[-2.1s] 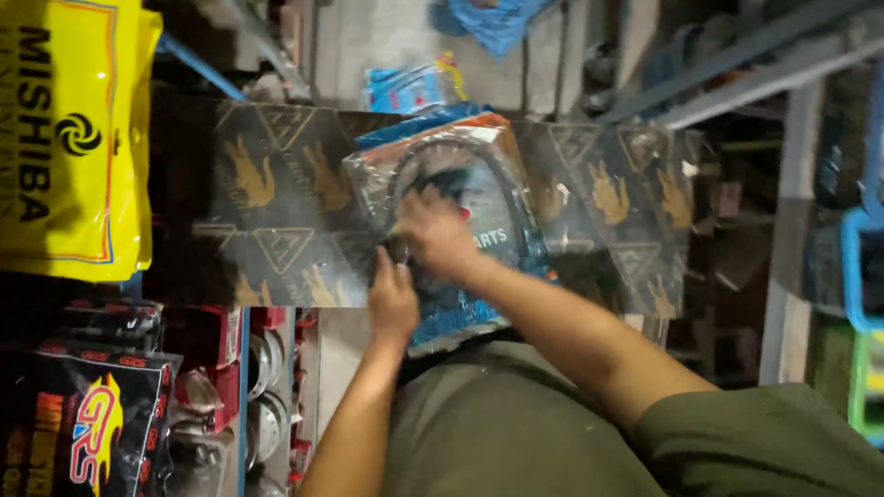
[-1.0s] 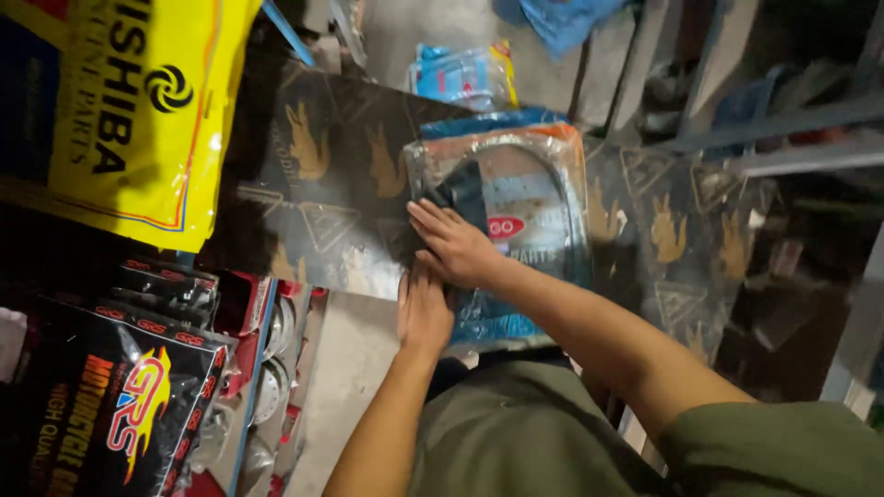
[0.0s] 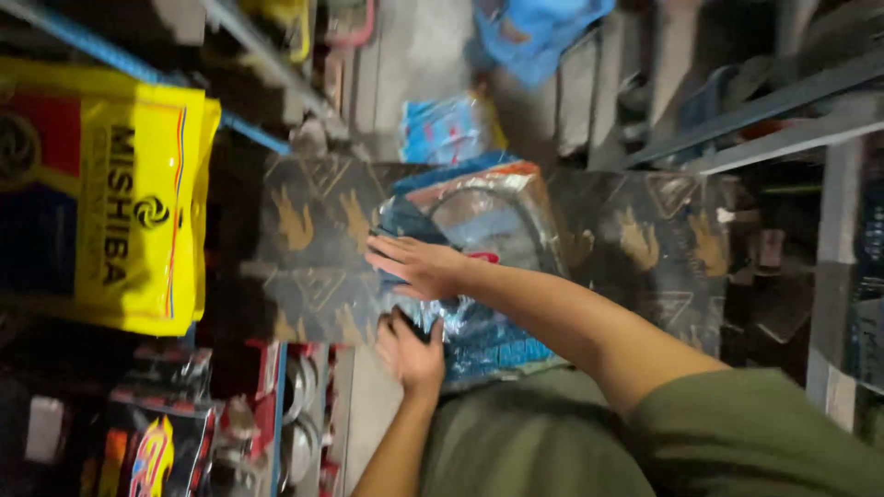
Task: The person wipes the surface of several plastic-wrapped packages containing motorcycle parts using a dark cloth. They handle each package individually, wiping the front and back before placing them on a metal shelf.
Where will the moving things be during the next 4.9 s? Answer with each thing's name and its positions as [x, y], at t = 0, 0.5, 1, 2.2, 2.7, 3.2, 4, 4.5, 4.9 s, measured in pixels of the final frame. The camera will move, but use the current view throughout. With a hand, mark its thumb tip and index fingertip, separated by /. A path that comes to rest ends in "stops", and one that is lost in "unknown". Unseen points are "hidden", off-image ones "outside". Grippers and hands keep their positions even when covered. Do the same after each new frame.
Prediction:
dark blue cloth: [405, 232] [452, 342] [586, 274] [485, 208] [551, 289] [585, 264] [514, 361] [453, 443] [453, 443]
clear and blue Takasago TGO package: [477, 273] [468, 281] [493, 268] [507, 250] [488, 259] [503, 282] outside outside outside
left hand: [443, 324]/[396, 307] [416, 305]/[415, 311] [504, 268]/[498, 252] [461, 296]/[443, 279] [471, 308]/[426, 289] [449, 299]/[441, 294] outside outside outside
right hand: [399, 288]/[368, 255] [427, 366]/[430, 330] [588, 296]/[598, 255] [474, 229]/[484, 198] [527, 299]/[537, 274] [605, 288]/[600, 267] outside outside outside

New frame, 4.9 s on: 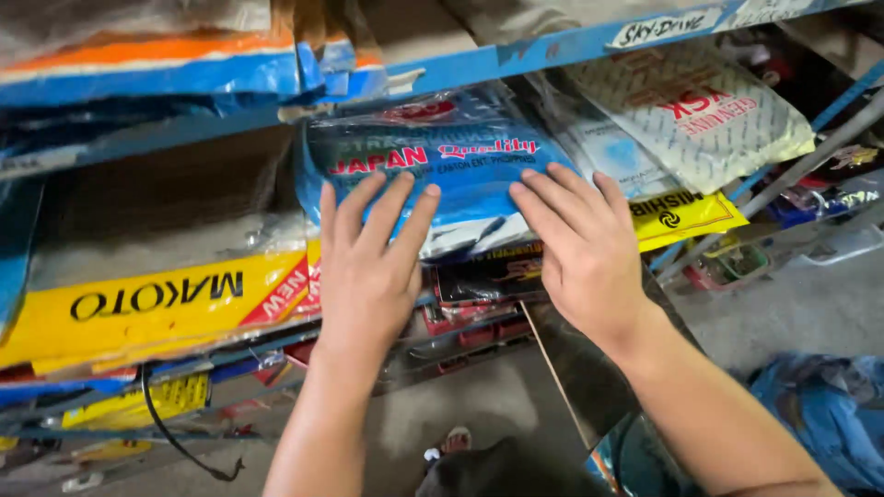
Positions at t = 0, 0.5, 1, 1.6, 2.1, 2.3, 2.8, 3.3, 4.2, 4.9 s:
dark blue cloth: [633, 458] [676, 436] [712, 418] [661, 324] [625, 335] [709, 333] [649, 468] outside [641, 388] [763, 374]
clear and blue Takasago TGO package: [428, 159] [461, 177] hidden hidden hidden hidden hidden hidden hidden hidden
orange and blue Toko package: [754, 425] [754, 425] [625, 351] [607, 395] [594, 382] [595, 383] [600, 360] [619, 377] [658, 428] [645, 423]
left hand: [413, 243]/[433, 190] [612, 330]/[630, 286] [612, 358]/[604, 325] [587, 389]/[579, 362] [564, 376]/[558, 366] [580, 382]/[572, 377] [583, 362]/[582, 354] [659, 496]/[669, 485] [642, 462]/[623, 401] [631, 456]/[624, 391]
right hand: [539, 233]/[515, 185] [587, 277]/[574, 230] [703, 429]/[742, 436] [657, 334]/[685, 313] [604, 342]/[604, 329] [687, 344]/[706, 315] [633, 453]/[653, 438] outside [677, 414]/[679, 379] [759, 393]/[797, 376]

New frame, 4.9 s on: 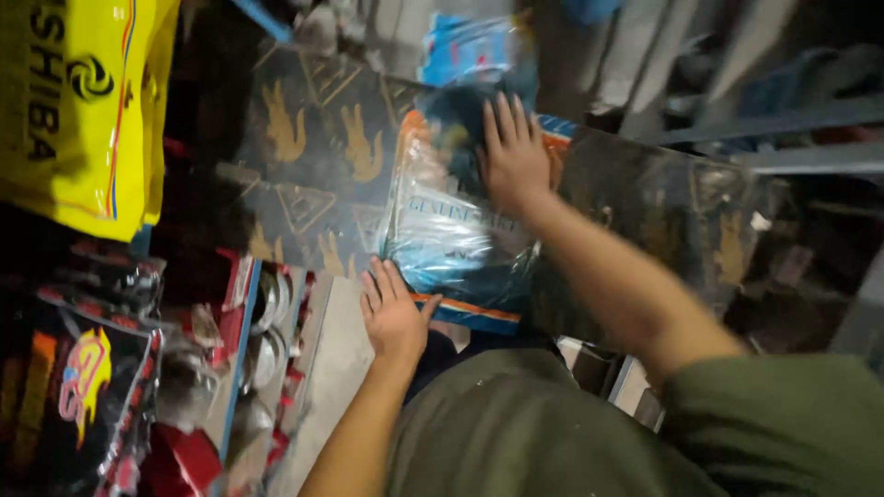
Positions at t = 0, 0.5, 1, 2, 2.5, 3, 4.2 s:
dark blue cloth: [470, 124] [437, 240] [476, 268] [465, 257] [472, 145] [500, 281] [558, 149]
orange and blue Toko package: [470, 221] [475, 205] [469, 211] [486, 242] [464, 237] [463, 227] [590, 207]
left hand: [441, 300]/[388, 262] [415, 289]/[398, 255] [415, 289]/[396, 259] [451, 285]/[428, 260] [461, 290]/[436, 262] [419, 274]/[380, 284] [547, 316]/[559, 270]
right hand: [478, 148]/[484, 105] [434, 269]/[445, 246] [458, 296]/[459, 280] [479, 272]/[462, 250] [471, 166]/[460, 143] [506, 304]/[492, 280] [553, 170]/[552, 129]

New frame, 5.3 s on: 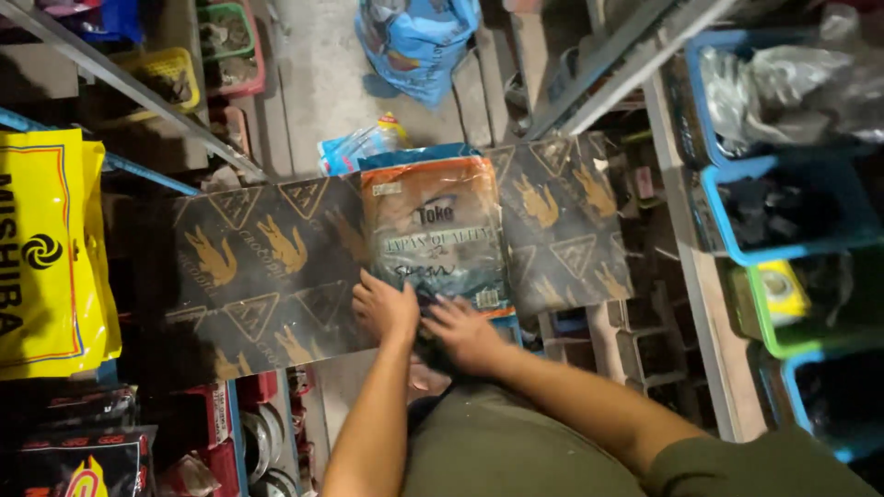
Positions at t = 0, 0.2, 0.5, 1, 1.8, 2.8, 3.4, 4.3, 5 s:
dark blue cloth: [435, 324] [483, 268] [420, 306] [417, 232] [372, 149] [419, 200] [368, 262] [408, 273] [343, 249]
orange and blue Toko package: [438, 242] [427, 246] [422, 249] [420, 265] [402, 246] [398, 217] [426, 263] [407, 247] [414, 255]
left hand: [408, 288]/[363, 275] [391, 287]/[371, 288] [385, 306]/[366, 306] [379, 305]/[351, 304] [396, 309]/[365, 285] [406, 300]/[368, 262] [420, 337]/[394, 319] [414, 317]/[382, 305] [432, 327]/[380, 306]
right hand: [444, 337]/[424, 321] [478, 288]/[475, 259] [445, 321]/[430, 317] [426, 246]/[416, 229] [362, 180]/[358, 151] [428, 235]/[420, 203] [375, 271]/[357, 256] [426, 301]/[418, 274] [343, 249]/[332, 241]

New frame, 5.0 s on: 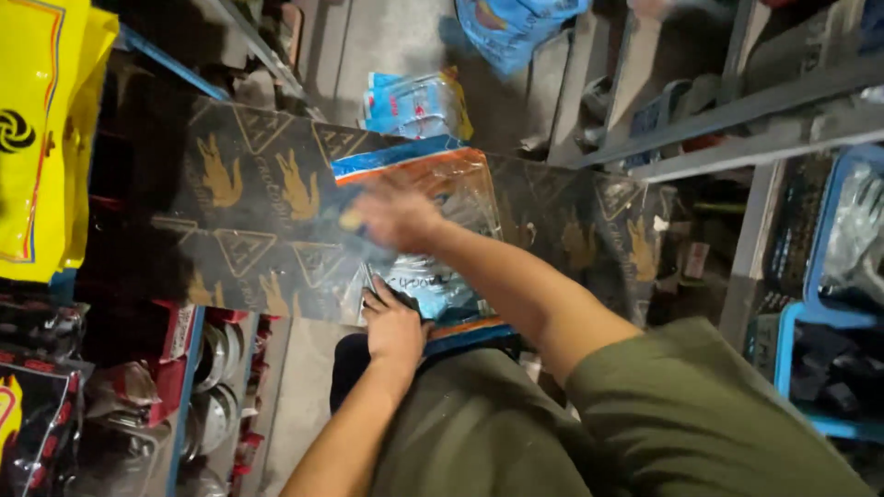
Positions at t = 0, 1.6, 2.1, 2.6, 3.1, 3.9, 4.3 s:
dark blue cloth: [362, 224] [353, 183] [404, 284] [402, 271] [401, 180] [440, 226] [444, 273]
orange and blue Toko package: [431, 248] [389, 215] [416, 226] [413, 225] [409, 229] [422, 235] [427, 232]
left hand: [429, 326]/[383, 290] [383, 264]/[350, 236] [377, 259]/[341, 254] [370, 256]/[360, 252] [372, 272]/[362, 267] [381, 272]/[372, 269] [386, 269]/[375, 267]
right hand: [362, 224]/[353, 213] [389, 156]/[360, 145] [411, 294]/[402, 270] [424, 271]/[413, 255] [410, 200]/[397, 177] [443, 242]/[431, 221] [449, 287]/[449, 267]

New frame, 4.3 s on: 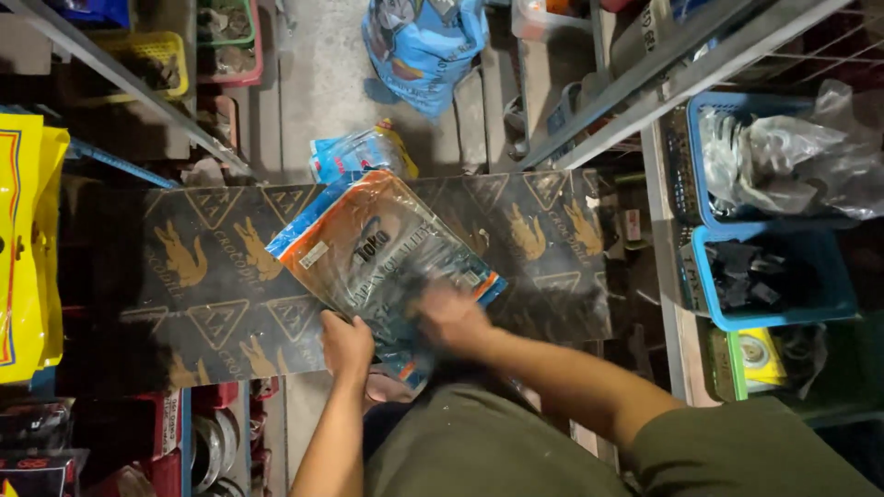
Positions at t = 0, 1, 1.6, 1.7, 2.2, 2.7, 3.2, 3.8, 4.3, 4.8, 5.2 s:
dark blue cloth: [412, 311] [338, 207] [413, 297] [437, 279] [422, 304] [444, 317] [444, 317] [444, 317] hidden hidden hidden
orange and blue Toko package: [387, 273] [356, 280] [367, 277] [362, 285] [331, 341] outside hidden hidden hidden hidden hidden
left hand: [353, 320]/[342, 320] [345, 323]/[332, 321] [337, 324]/[322, 316] [327, 329]/[312, 322] [312, 382]/[326, 386] outside outside outside outside outside outside
right hand: [419, 323]/[415, 303] [360, 226]/[342, 211] [425, 303]/[409, 294] [443, 280]/[430, 267] [400, 304]/[399, 269] [340, 446]/[312, 444] outside outside outside outside outside

